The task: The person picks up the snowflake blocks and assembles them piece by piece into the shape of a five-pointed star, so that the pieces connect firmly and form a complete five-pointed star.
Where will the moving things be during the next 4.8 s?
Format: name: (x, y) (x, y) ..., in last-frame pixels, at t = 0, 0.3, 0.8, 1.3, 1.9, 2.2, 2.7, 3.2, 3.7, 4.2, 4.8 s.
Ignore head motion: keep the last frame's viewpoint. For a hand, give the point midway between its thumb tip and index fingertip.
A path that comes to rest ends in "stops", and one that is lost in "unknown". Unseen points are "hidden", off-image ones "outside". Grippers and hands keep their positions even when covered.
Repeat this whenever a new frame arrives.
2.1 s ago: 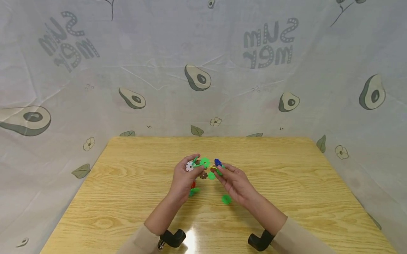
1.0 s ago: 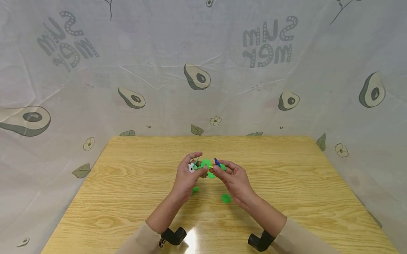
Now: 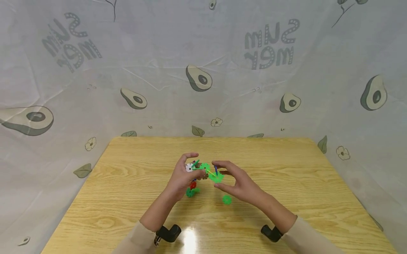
snowflake block assembly with white tip: (197, 167) (199, 162) (200, 154) (200, 153) (194, 153) (189, 153) (189, 152) (191, 153) (193, 152) (198, 153) (202, 154)
yellow, blue and green snowflake cluster: (216, 174) (217, 171) (213, 169) (213, 167) (206, 166) (199, 166) (200, 165) (201, 166) (202, 167) (205, 168) (207, 170)
green snowflake disc: (227, 200) (227, 200) (227, 200) (227, 200) (227, 200) (227, 200) (227, 200) (228, 201) (233, 184) (231, 165) (221, 165)
left hand: (205, 163) (205, 160) (207, 157) (212, 158) (204, 158) (198, 159) (198, 159) (199, 160) (202, 161) (209, 166) (211, 168)
right hand: (217, 174) (218, 173) (216, 170) (214, 169) (223, 172) (231, 193) (230, 201) (231, 202) (236, 184) (233, 167) (224, 167)

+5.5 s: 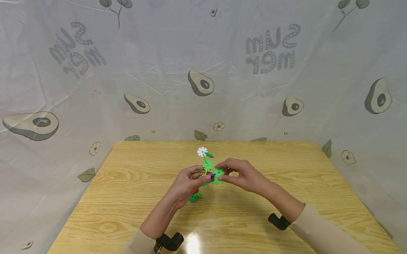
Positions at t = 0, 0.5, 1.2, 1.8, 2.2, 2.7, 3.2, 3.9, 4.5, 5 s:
snowflake block assembly with white tip: (206, 159) (206, 159) (192, 157) (187, 155) (187, 155) (189, 155) (191, 155) (193, 157) (196, 157) (199, 157)
yellow, blue and green snowflake cluster: (210, 176) (209, 177) (199, 172) (194, 169) (194, 170) (196, 170) (198, 170) (199, 171) (202, 172) (203, 173)
green snowflake disc: (218, 174) (216, 174) (206, 168) (201, 165) (201, 165) (203, 165) (205, 165) (206, 166) (209, 167) (212, 169)
red, green and teal snowflake cluster: (195, 195) (195, 195) (195, 195) (195, 195) (197, 192) (197, 190) (199, 188) (217, 177) (223, 172) (222, 169)
left hand: (213, 173) (214, 174) (204, 168) (198, 165) (199, 166) (201, 166) (202, 166) (205, 166) (208, 166) (211, 167)
right hand: (221, 175) (219, 177) (213, 171) (202, 200) (201, 193) (198, 191) (200, 192) (219, 179) (227, 170) (227, 168)

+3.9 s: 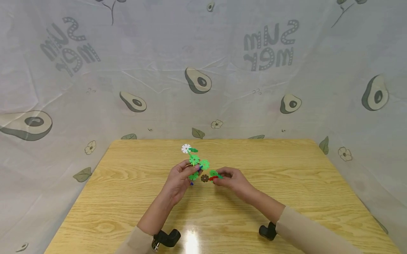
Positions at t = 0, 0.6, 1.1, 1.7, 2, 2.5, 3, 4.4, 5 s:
red, green and teal snowflake cluster: (215, 176) (220, 171) (220, 168) (220, 167) (220, 167) (220, 167) (220, 167) (219, 172) (218, 177)
right hand: (218, 177) (225, 168) (225, 167) (223, 166) (223, 167) (222, 167) (221, 166) (220, 171) (220, 176)

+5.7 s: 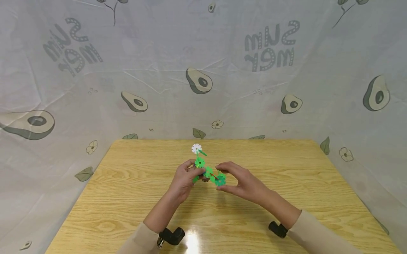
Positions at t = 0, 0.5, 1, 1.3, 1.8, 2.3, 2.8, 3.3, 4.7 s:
snowflake block assembly with white tip: (199, 157) (204, 152) (204, 149) (204, 148) (205, 147) (199, 147) (194, 148) (196, 147) (199, 149)
yellow, blue and green snowflake cluster: (199, 174) (200, 166) (198, 162) (197, 160) (197, 159) (191, 158) (185, 158) (187, 157) (190, 157)
green snowflake disc: (208, 172) (209, 166) (209, 162) (209, 162) (208, 161) (201, 162) (195, 162) (197, 162) (200, 163)
red, green and teal snowflake cluster: (219, 179) (220, 174) (218, 172) (217, 172) (217, 170) (209, 171) stops
green snowflake disc: (222, 178) (222, 178) (222, 178) (222, 178) (222, 178) (222, 178) (222, 178) (222, 177) (221, 161)
left hand: (208, 167) (207, 160) (214, 165) (218, 166) (220, 166) (214, 166) (207, 166) (208, 167) (210, 168)
right hand: (220, 180) (223, 175) (222, 172) (220, 173) (218, 172) (221, 171) (229, 178) (224, 178) (223, 164)

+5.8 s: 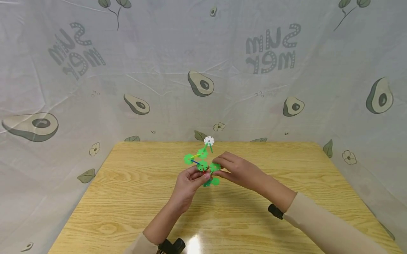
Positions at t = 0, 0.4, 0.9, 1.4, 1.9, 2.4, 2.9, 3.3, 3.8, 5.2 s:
snowflake block assembly with white tip: (203, 152) (202, 152) (201, 151) (199, 150) (185, 146) (184, 147) (186, 146) (187, 146) (190, 146) (194, 148)
yellow, blue and green snowflake cluster: (193, 159) (192, 160) (191, 158) (190, 157) (176, 155) (175, 154) (176, 155) (178, 154) (180, 154) (184, 154)
green snowflake disc: (202, 166) (202, 166) (200, 165) (199, 164) (186, 159) (185, 159) (186, 160) (188, 160) (190, 159) (194, 161)
red, green and teal snowflake cluster: (208, 177) (207, 177) (206, 177) (204, 176) (193, 170) (193, 169) (193, 170) (195, 170) (196, 170) (198, 172)
green snowflake disc: (215, 167) (214, 168) (213, 168) (211, 166) (197, 160) (197, 159) (198, 159) (199, 159) (201, 160) (205, 162)
pink and blue snowflake cluster: (189, 183) (189, 183) (189, 183) (189, 183) (189, 183) (189, 183) (193, 182) (192, 182) (195, 182) (220, 167)
left hand: (213, 173) (212, 173) (212, 172) (209, 169) (198, 165) (196, 164) (197, 164) (199, 164) (200, 164) (204, 166)
right hand: (218, 171) (217, 171) (215, 170) (213, 168) (211, 172) (196, 191) (195, 183) (191, 177) (195, 178) (223, 164)

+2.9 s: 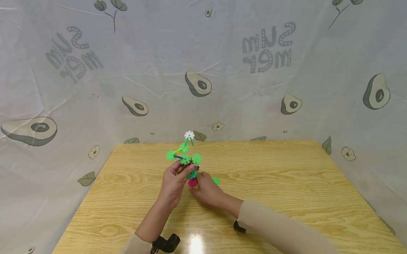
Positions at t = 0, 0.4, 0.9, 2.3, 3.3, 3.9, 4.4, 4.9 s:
snowflake block assembly with white tip: (184, 147) (186, 147) (189, 147) (193, 148) (201, 150) (202, 149) (200, 150) (198, 149)
yellow, blue and green snowflake cluster: (176, 155) (177, 155) (179, 155) (183, 155) (190, 155) (191, 152) (188, 152) (186, 151)
green snowflake disc: (186, 160) (187, 160) (189, 160) (193, 161) (198, 164) (198, 160) (196, 162) (193, 161)
red, green and teal snowflake cluster: (193, 170) (194, 171) (196, 170) (198, 173) (201, 175) (200, 174) stops
green snowflake disc: (196, 159) (198, 159) (200, 160) (204, 162) (208, 166) (208, 165) (206, 167) (204, 166)
pink and blue snowflake cluster: (193, 182) (191, 182) (195, 182) (218, 166) (221, 162) (221, 162) (219, 166) (217, 166)
left hand: (196, 164) (198, 164) (199, 164) (203, 166) (208, 169) (208, 163) (207, 163) (205, 162)
right hand: (195, 184) (191, 177) (195, 179) (223, 164) (221, 162) (221, 163) (218, 166) (216, 165)

